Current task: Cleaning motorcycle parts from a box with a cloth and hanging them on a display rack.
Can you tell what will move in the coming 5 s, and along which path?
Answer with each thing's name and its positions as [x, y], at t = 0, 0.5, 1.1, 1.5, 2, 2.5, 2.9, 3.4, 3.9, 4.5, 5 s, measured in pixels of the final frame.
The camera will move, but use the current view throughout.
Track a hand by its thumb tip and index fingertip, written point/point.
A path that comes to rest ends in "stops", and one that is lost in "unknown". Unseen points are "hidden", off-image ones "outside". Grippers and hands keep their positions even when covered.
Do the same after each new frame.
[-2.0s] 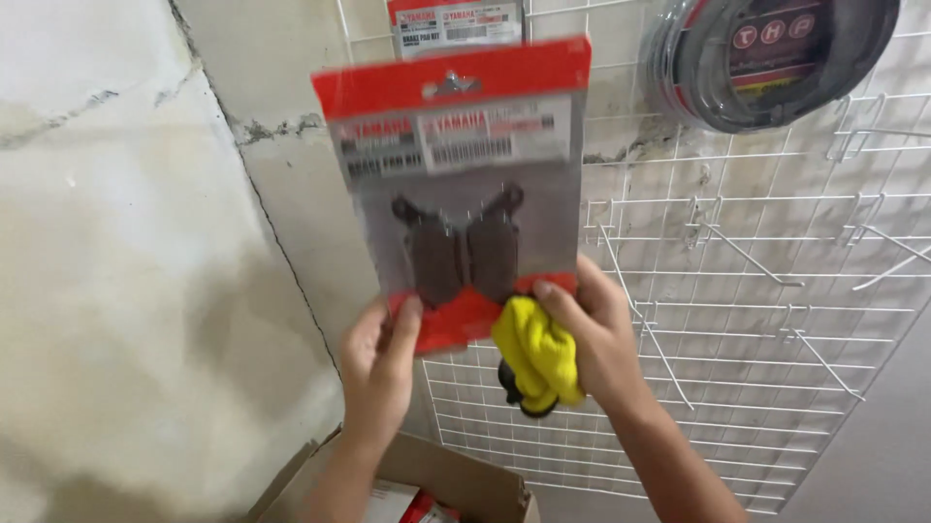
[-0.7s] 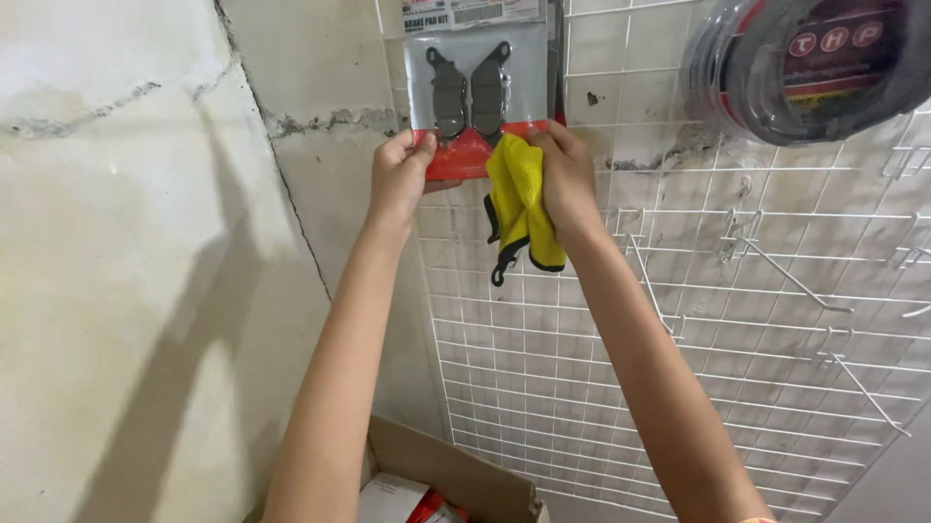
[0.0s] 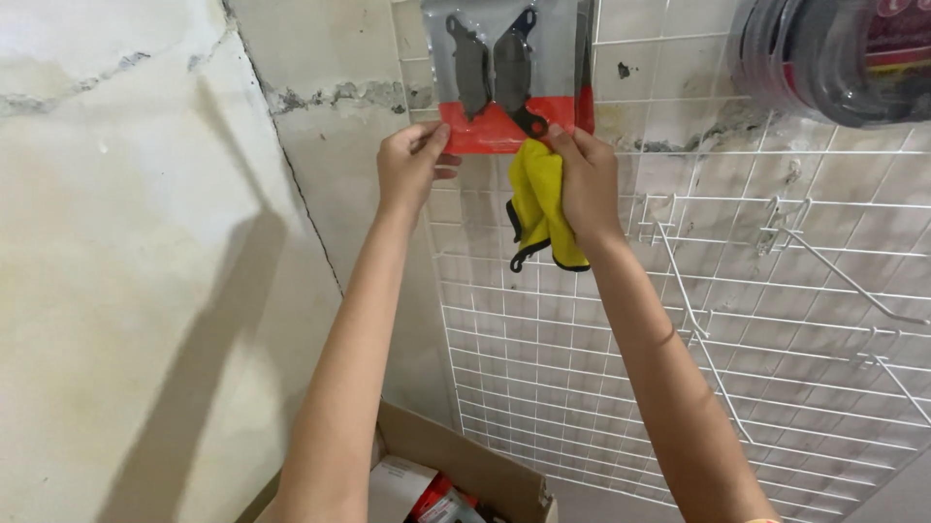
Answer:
Yamaha brake pad package: [502, 51] [509, 65] [528, 103] hidden hidden hidden hidden hidden hidden hidden hidden
yellow cleaning cloth: [544, 203] [543, 207] [561, 219] [494, 443] outside outside outside outside outside outside outside
black and red clutch plate package: [399, 488] [399, 488] [399, 488] [399, 488] [399, 488] [348, 490] outside outside [365, 496] outside outside
left hand: [444, 127]/[449, 124] [448, 132]/[453, 132] [413, 154]/[411, 159] [293, 443]/[291, 447] [355, 522]/[355, 517] [381, 492]/[378, 487] [313, 496]/[314, 494] outside outside outside outside
right hand: [554, 127]/[540, 153] [557, 134]/[539, 151] [593, 157]/[561, 168] [563, 436]/[536, 431] outside outside outside outside/[433, 516] [454, 491]/[453, 481] outside outside

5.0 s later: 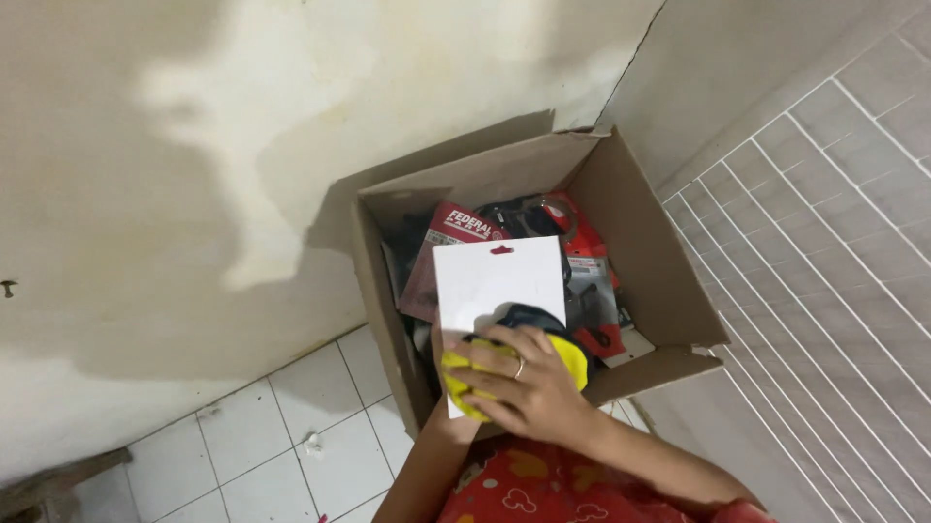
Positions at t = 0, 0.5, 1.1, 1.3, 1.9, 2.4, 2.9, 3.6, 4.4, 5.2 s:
yellow cleaning cloth: [512, 366] [535, 322] [527, 275] [515, 352] [507, 353] [483, 319] [508, 328] [530, 274] [591, 349] [526, 322]
black and red clutch plate package: [499, 312] [521, 333] [518, 339] [485, 339] [471, 323] [457, 312] [432, 303] [463, 321] [502, 285] [475, 303]
left hand: [441, 320]/[484, 290] [469, 322]/[506, 300] [474, 329]/[503, 305] [477, 338]/[491, 290] [446, 315]/[459, 278] [426, 296]/[457, 261] [420, 302]/[448, 266] [418, 300]/[452, 259] [479, 358]/[440, 264] [424, 334]/[461, 292]
right hand: [467, 404]/[454, 376] [482, 361]/[480, 340] [484, 290]/[474, 255] [462, 387]/[457, 330] [449, 377]/[449, 325] [425, 335]/[428, 291] [444, 340]/[450, 296] [479, 270]/[482, 228] [557, 345]/[583, 322] [497, 340]/[489, 295]

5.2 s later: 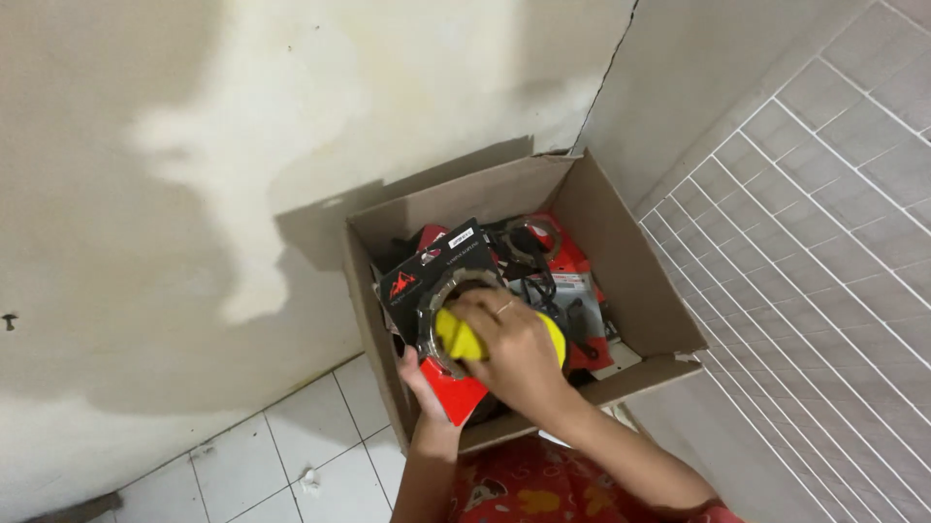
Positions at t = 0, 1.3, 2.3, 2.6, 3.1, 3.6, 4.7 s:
yellow cleaning cloth: [495, 334] [485, 420] [551, 367] [542, 290] [493, 287] [503, 260] [506, 343]
black and red clutch plate package: [451, 320] [448, 312] [463, 326] [487, 339] [509, 347] [483, 329] [445, 318]
left hand: [403, 352]/[440, 309] [381, 344]/[450, 296] [399, 341]/[458, 304] [427, 346]/[468, 319] [470, 331]/[514, 316] [421, 319]/[476, 298] [385, 335]/[439, 301]
right hand: [468, 354]/[457, 310] [461, 425]/[453, 392] [537, 376]/[534, 349] [531, 296]/[524, 263] [475, 303]/[448, 276] [473, 294]/[471, 238] [468, 365]/[455, 340]

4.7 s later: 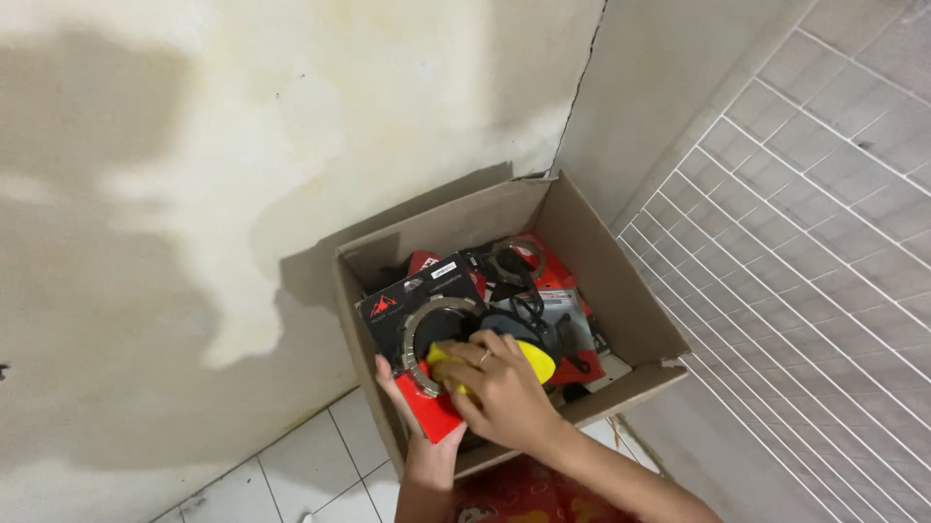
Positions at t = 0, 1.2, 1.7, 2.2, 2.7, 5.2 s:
yellow cleaning cloth: [492, 360] [559, 336] [581, 297] [561, 312] [525, 316] [755, 454]
black and red clutch plate package: [433, 341] [476, 328] [521, 367] [513, 372] [523, 385] [685, 341]
left hand: [376, 362]/[426, 325] [418, 344]/[436, 320] [457, 355]/[455, 342] [471, 359]/[485, 345] [496, 367]/[501, 355] unknown
right hand: [456, 384]/[442, 361] [540, 319]/[539, 310] [586, 265]/[564, 264] [578, 271]/[556, 284] [485, 312]/[494, 313] [717, 423]/[734, 420]

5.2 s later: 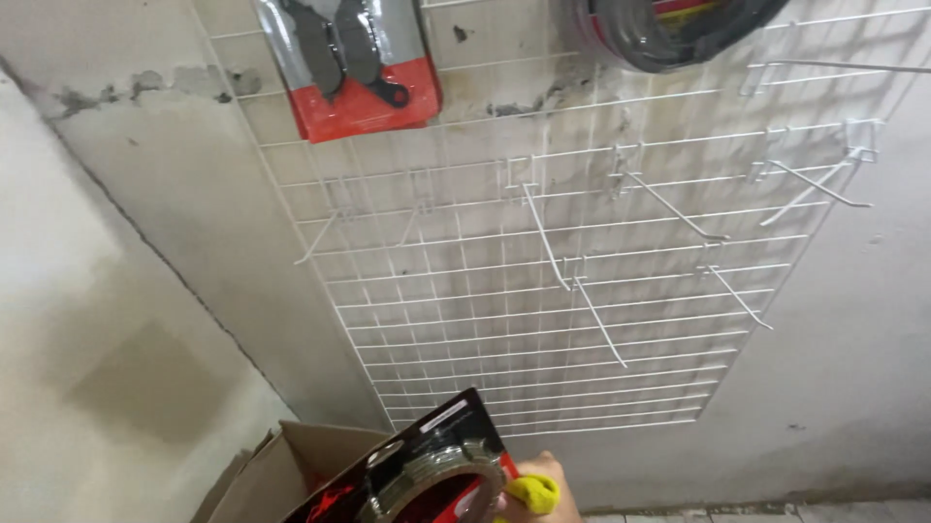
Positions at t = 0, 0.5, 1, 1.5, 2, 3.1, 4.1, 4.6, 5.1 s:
yellow cleaning cloth: [529, 495] [713, 465] [868, 392] [882, 324] [896, 325] [918, 363] [796, 288] [833, 291] [848, 309]
black and red clutch plate package: [422, 479] [648, 394] [813, 275] [831, 204] [840, 215] [918, 246] [764, 192] [715, 187] [697, 179]
right hand: [493, 506]/[499, 489] [692, 437]/[687, 422] [868, 354]/[865, 333] [873, 284]/[870, 281] [885, 288]/[884, 292] outside/[917, 309] [791, 248]/[785, 248] [829, 256]/[850, 215] [834, 278]/[836, 251]

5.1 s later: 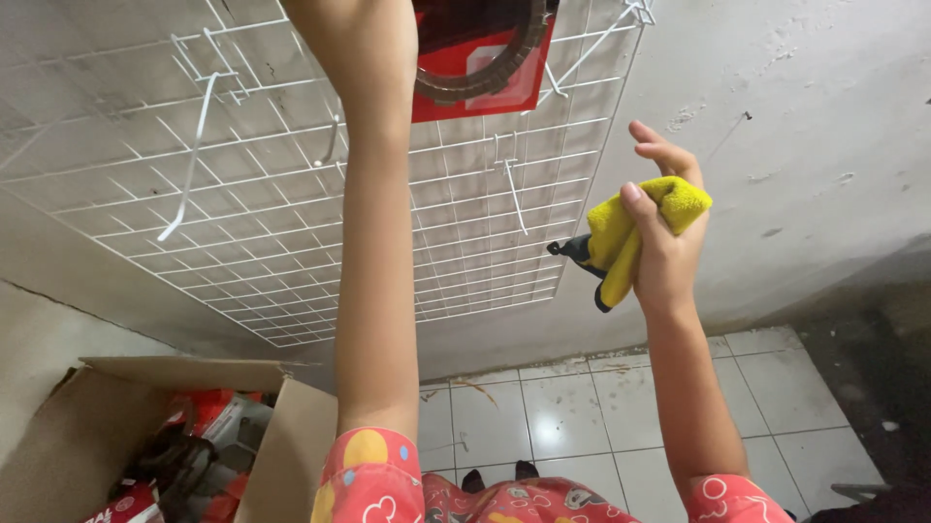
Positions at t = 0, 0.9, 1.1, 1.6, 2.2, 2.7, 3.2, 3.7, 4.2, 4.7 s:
yellow cleaning cloth: [633, 232] [626, 243] [620, 244] [620, 187] [619, 105] [603, 90] [625, 74] [607, 93] [600, 98] [614, 117]
black and red clutch plate package: [496, 26] outside outside [498, 3] [493, 6] [491, 10] [495, 14] [493, 17] [509, 16] [526, 2]
white wire hook: [553, 76] [553, 76] [553, 76] [553, 76] [610, 31] [594, 39] [600, 9] [605, 58] [606, 56] [615, 36]
right hand: [626, 191]/[640, 152] [623, 201]/[625, 190] [616, 204]/[617, 192] [595, 149]/[644, 88] [610, 67]/[614, 45] [574, 44]/[608, 51] [620, 12]/[649, 21] [591, 42]/[612, 45] [594, 46]/[603, 46] [584, 81]/[614, 15]

